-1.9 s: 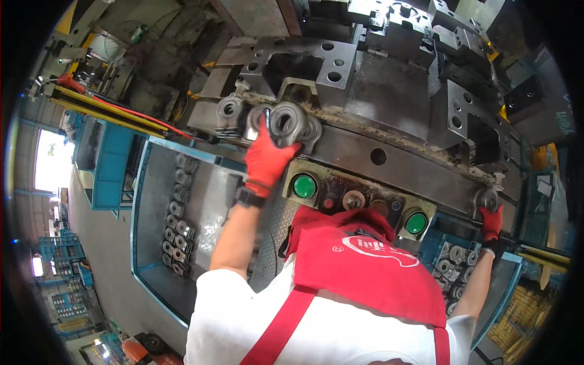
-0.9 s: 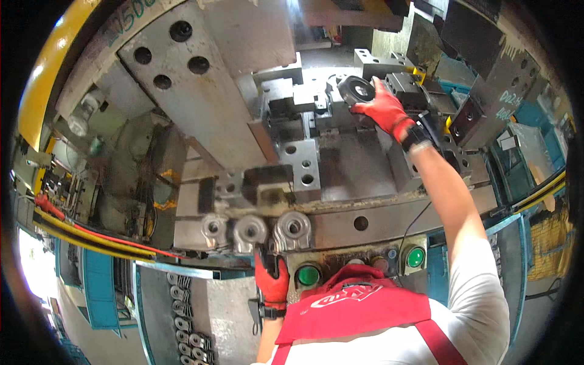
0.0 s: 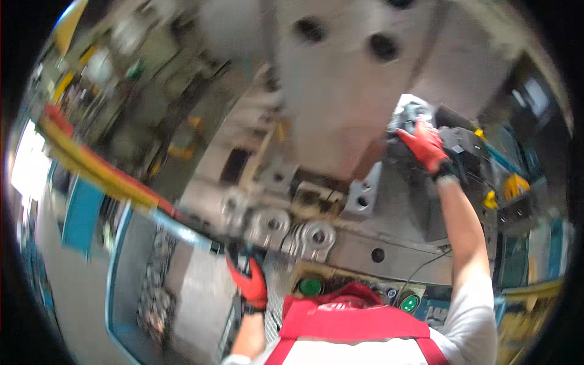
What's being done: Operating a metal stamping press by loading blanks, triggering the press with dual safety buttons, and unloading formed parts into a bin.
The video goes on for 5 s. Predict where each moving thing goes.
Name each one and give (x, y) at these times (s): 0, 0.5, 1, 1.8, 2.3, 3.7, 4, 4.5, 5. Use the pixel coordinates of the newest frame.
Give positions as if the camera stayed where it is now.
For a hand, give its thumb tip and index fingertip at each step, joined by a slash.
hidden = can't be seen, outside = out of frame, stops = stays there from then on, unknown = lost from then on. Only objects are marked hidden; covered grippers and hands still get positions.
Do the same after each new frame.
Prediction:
stamped steel ring bracket: (413, 115) (408, 111) (408, 111) (408, 111) (408, 111) (362, 255) (346, 246) (347, 250) (345, 253)
stamped steel ring bracket: hidden (463, 269) (463, 269) (463, 269) (463, 269) (463, 269) (463, 263) (465, 266) (458, 282)
left hand: (249, 262)/(228, 253) (306, 286)/(286, 274) (298, 284)/(281, 274) (296, 283)/(278, 274) (378, 255)/(369, 226) (368, 275)/(348, 236) (352, 264)/(334, 232) (346, 270)/(336, 244) (288, 271)/(274, 256)
right hand: (401, 133)/(418, 117) (418, 292)/(431, 284) (396, 300)/(417, 295) (394, 300)/(415, 296) (394, 302)/(415, 296) (450, 272)/(471, 256) (449, 269)/(471, 253) (449, 274)/(472, 259) (446, 293)/(462, 271)

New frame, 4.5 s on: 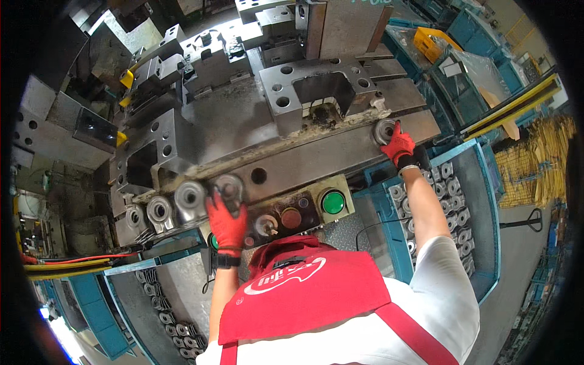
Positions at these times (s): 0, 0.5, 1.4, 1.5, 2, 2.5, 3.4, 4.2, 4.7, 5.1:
stamped steel ring bracket: (386, 131) (353, 155) (250, 66) (241, 59) (206, 36) (206, 36) (206, 36) (206, 36) (206, 41) (182, 73)
left hand: (241, 208)/(212, 191) (188, 239)/(170, 233) (183, 259)/(173, 257) (184, 256)/(173, 254) (192, 253)/(186, 252) (238, 245)/(220, 244) (233, 246)/(217, 246) (206, 84)/(176, 66) (223, 40)/(202, 36) (199, 98)/(156, 72)
right hand: (380, 149)/(398, 120) (357, 174)/(369, 138) (207, 48)/(220, 35) (211, 50)/(220, 43) (210, 123)/(210, 84) (338, 208)/(358, 193) (332, 209)/(357, 192) (332, 211)/(356, 194) (350, 207)/(360, 197) (390, 147)/(405, 131)

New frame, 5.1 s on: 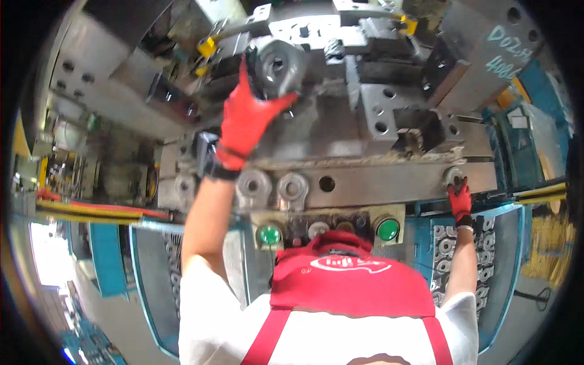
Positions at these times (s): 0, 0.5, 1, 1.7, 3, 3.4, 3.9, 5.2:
stamped steel ring bracket: (278, 68) (289, 190) stops
stamped steel ring bracket: (454, 179) (447, 184) (412, 202) (303, 27) (305, 33) (305, 33) hidden (299, 39)
left hand: (295, 101)/(247, 57) (303, 205)/(268, 181) (295, 207)/(269, 187) (209, 225)/(198, 218) (274, 241)/(258, 234) (273, 241)/(254, 236) (274, 240)/(255, 234) (318, 44)/(302, 35)
right hand: (448, 188)/(465, 176) (439, 195)/(460, 179) (413, 230)/(425, 185) (295, 38)/(325, 13) (380, 235)/(406, 220) (381, 233)/(407, 220) (381, 233)/(409, 218) (381, 233)/(402, 223)

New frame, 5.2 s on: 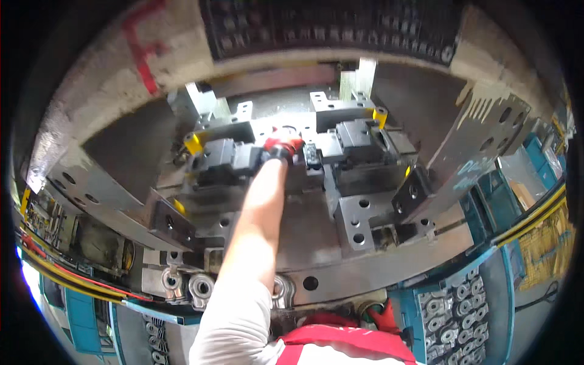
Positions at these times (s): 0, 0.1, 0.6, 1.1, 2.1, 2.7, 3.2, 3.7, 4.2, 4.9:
stamped steel ring bracket: (287, 134) (289, 128) (293, 130) (285, 119) (274, 275) (278, 280) (274, 283) (284, 276) (279, 283) (259, 344)
left hand: (306, 143)/(291, 132) (293, 129)/(277, 123) (309, 142)/(275, 125) (302, 133)/(266, 114) (290, 292)/(264, 274) (290, 301)/(272, 294) (285, 315)/(277, 303) (284, 277)/(290, 273) (287, 284)/(290, 274) (265, 345)/(267, 336)
right hand: (369, 311)/(389, 299) (370, 309)/(391, 296) (370, 309)/(392, 296) (368, 313)/(392, 299) (382, 295)/(390, 283) (359, 245)/(368, 237) (354, 256)/(360, 247) (365, 247)/(371, 239) (359, 251)/(369, 241) (357, 251)/(369, 238)

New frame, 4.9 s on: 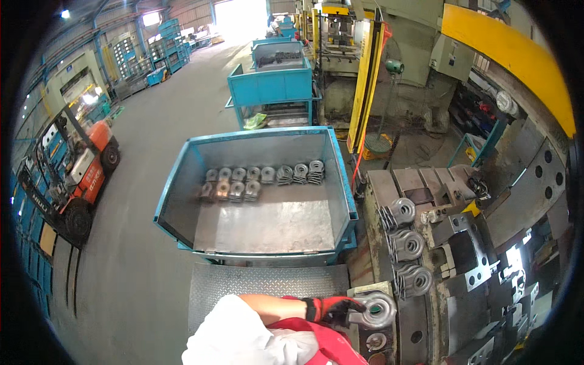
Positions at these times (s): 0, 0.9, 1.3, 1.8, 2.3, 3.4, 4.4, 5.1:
stamped steel ring bracket: (375, 310) (270, 216) (268, 196) (263, 191) stops
left hand: (356, 310)/(364, 310) (267, 231)/(272, 230) (270, 209)/(272, 208) (267, 204)/(269, 204) (261, 239)/(266, 243) (274, 241)/(275, 245) (272, 252)/(269, 257) (269, 253)/(267, 259)
right hand: (421, 363)/outside (350, 212)/(367, 200) (357, 214)/(371, 198) (359, 213)/(374, 198) (348, 218)/(370, 205) (419, 314)/(416, 305) (424, 278)/(419, 274) (425, 277)/(421, 273)

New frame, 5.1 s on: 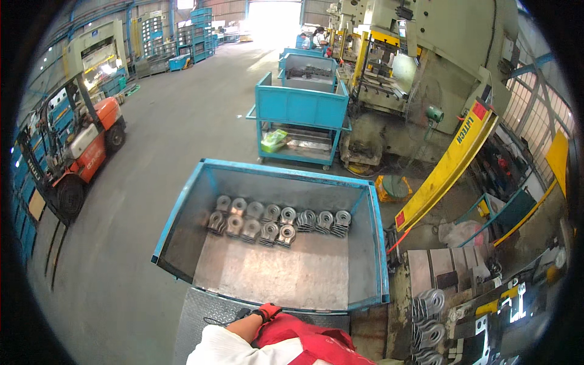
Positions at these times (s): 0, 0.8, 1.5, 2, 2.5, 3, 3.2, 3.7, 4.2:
left hand: (282, 308)/(278, 313) (284, 313)/(280, 317) (289, 314)/(282, 318) (289, 317)/(282, 321) (288, 318)/(282, 321) (289, 316)/(280, 320) (291, 316)/(284, 321) (291, 316)/(283, 319) (284, 322)/(281, 321)
right hand: (432, 351)/(428, 346) (428, 364)/(425, 358) outside/(424, 359) (425, 364)/(424, 358) (425, 363)/(424, 358) (425, 363)/(423, 358) (425, 364)/(425, 358) (430, 363)/(429, 356) (418, 356)/(415, 348)

